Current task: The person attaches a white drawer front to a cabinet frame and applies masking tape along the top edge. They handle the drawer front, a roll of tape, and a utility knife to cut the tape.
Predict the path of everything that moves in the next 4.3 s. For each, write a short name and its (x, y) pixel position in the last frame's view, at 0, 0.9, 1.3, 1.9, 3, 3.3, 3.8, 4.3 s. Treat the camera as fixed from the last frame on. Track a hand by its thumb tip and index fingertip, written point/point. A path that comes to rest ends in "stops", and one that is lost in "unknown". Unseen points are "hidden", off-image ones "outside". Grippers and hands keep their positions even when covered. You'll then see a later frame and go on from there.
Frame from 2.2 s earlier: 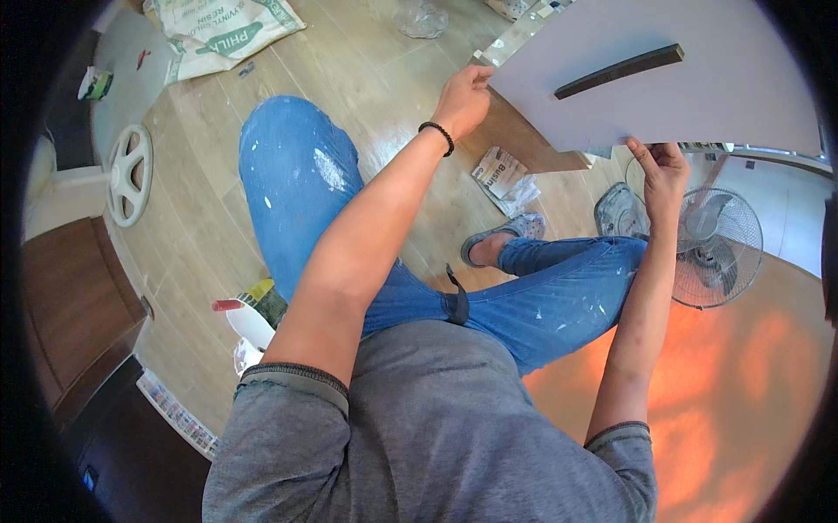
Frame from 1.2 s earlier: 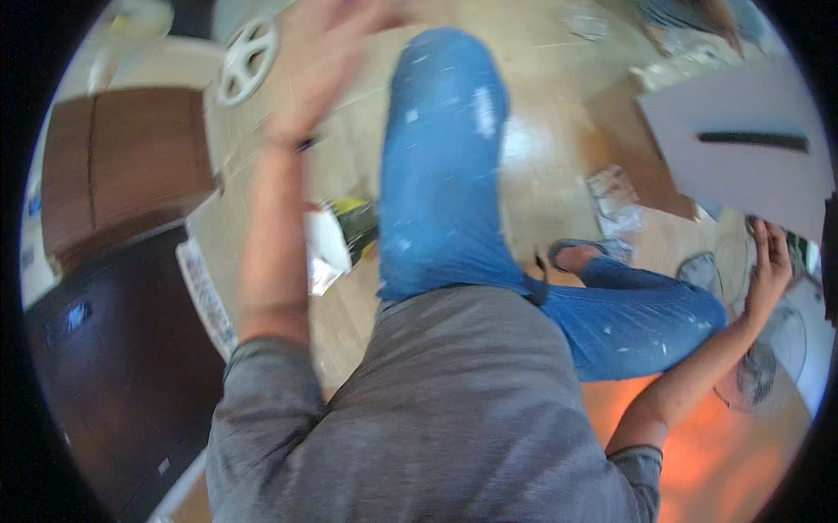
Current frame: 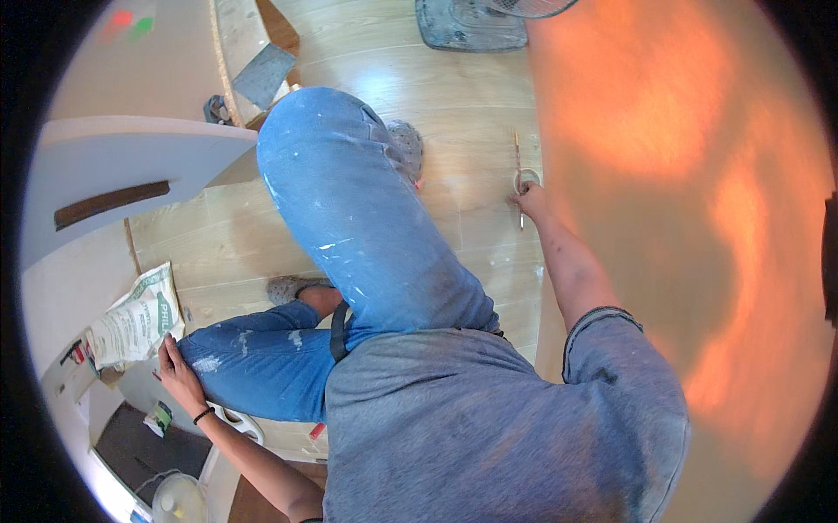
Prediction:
roll of masking tape: (526, 182) (527, 172) (541, 48) (141, 320) (177, 304) (143, 379) (40, 292) (53, 292)
thin red paintbrush: (519, 178) (510, 159) (644, 74) (220, 414) (328, 406) hidden hidden hidden
left hand: (167, 339)/(167, 337) (172, 339)/(173, 337) (343, 331)/(309, 295) (271, 449)/(265, 448) (319, 430)/(320, 435) (167, 399)/(126, 398) unknown
right hand: (514, 195)/(524, 187) (515, 181)/(518, 178) (599, 133)/(559, 90) (173, 332)/(138, 315) (182, 315)/(155, 281) (137, 377)/(110, 353) unknown

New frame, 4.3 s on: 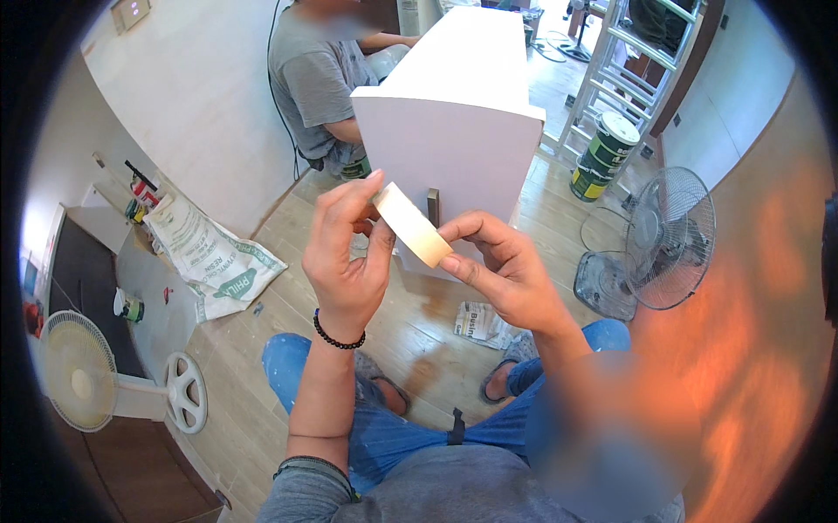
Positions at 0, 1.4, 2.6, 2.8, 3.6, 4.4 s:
roll of masking tape: (412, 225) (413, 222) (417, 236) (356, 192) (338, 128) (348, 128)
left hand: (387, 213)/(379, 180) (439, 265)/(429, 259) (451, 276)/(439, 257) (391, 217)/(369, 210) (386, 119)/(369, 111) (385, 117)/(370, 107)
right hand: (447, 262)/(434, 241) (454, 246)/(451, 231) (463, 242)/(486, 207) (540, 197)/(591, 192) (539, 136)/(587, 118) (541, 127)/(594, 116)

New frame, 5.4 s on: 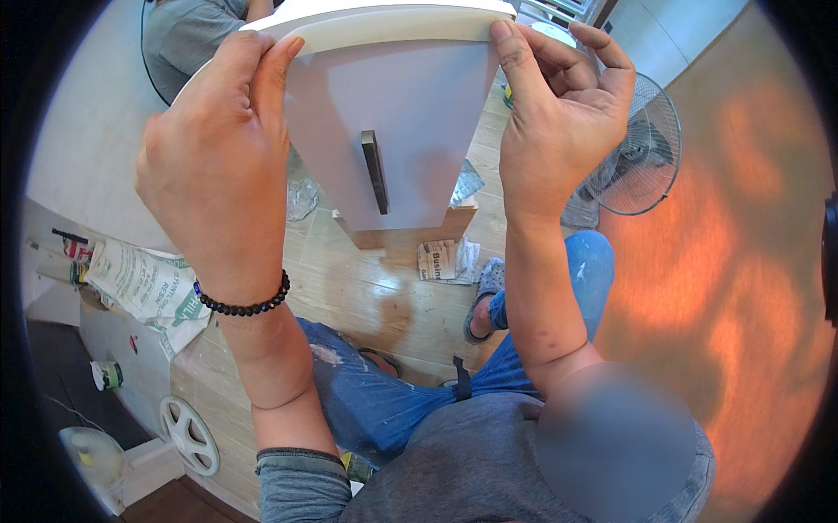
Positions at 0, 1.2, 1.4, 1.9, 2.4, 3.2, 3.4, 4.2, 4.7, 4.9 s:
roll of masking tape: (223, 78) (200, 85) (199, 85) (203, 83) (202, 80) (202, 80) (203, 79) (209, 82) (217, 84) (232, 89)
left hand: (288, 51)/(268, 45) (289, 36)/(263, 56) (293, 39)/(267, 54) (300, 35)/(271, 48) (285, 36)/(260, 57) (284, 42)/(262, 54) (285, 43)/(264, 54) (285, 41)/(260, 57) (287, 44)/(260, 56) (280, 44)/(253, 59)
right hand: (502, 31)/(572, 27) (501, 30)/(568, 28) (500, 31)/(568, 29) (502, 30)/(567, 26) (493, 29)/(568, 23) (488, 25)/(533, 7) (491, 29)/(531, 7) (479, 42)/(506, 20) (490, 41)/(504, 38) (490, 38)/(503, 36)

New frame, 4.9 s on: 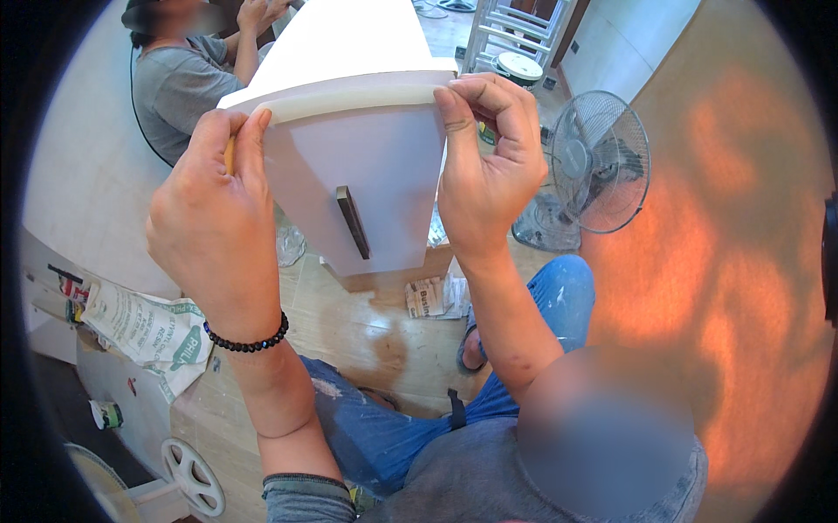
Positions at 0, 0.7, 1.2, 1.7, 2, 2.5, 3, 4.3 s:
right hand: (444, 93)/(456, 90) (441, 84)/(466, 77) (436, 92)/(457, 85) (436, 94)/(460, 71) (441, 88)/(452, 81) stops

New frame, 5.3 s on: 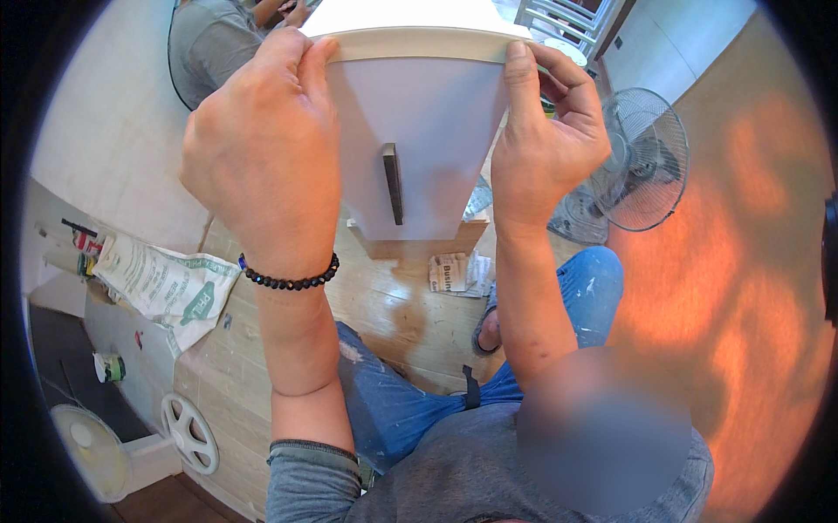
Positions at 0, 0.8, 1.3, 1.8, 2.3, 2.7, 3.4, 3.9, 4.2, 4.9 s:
left hand: (326, 44)/(295, 63) (319, 45)/(295, 58) (323, 44)/(296, 68) (324, 46)/(293, 68) (320, 51)/(297, 78) (339, 59)/(305, 63) (270, 54)/(259, 50) (274, 50)/(267, 49) (279, 47)/(275, 47) (273, 49)/(268, 52)
right hand: (512, 54)/(528, 51) (517, 49)/(545, 34) (489, 45)/(537, 24) (518, 38)/(537, 23) (360, 40)/(364, 0) (359, 34)/(374, 1) (355, 41)/(374, 3) (329, 52)/(363, 6) (316, 50)/(358, 6) (314, 42)/(354, 10)

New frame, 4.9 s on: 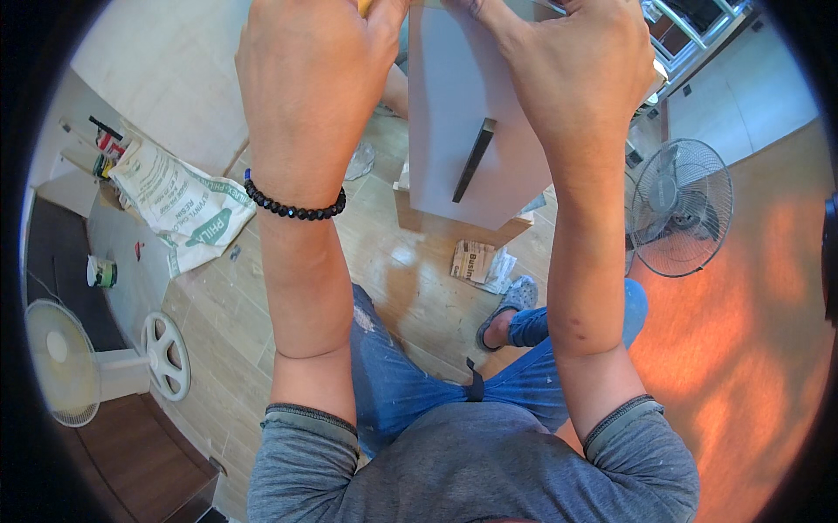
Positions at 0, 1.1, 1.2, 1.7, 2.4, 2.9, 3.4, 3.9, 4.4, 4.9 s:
roll of masking tape: (363, 7) hidden hidden (375, 13) (334, 20) stops
utility knife blade: hidden hidden hidden hidden hidden hidden (142, 121) outside outside outside
left hand: outside outside outside outside (414, 92)/(409, 95) (400, 103)/(398, 105) (161, 114)/(159, 112) (417, 26)/(398, 5) (411, 27)/(396, 11) (417, 27)/(403, 10)
right hand: outside outside outside outside (447, 4)/outside (441, 9)/outside outside outside outside outside

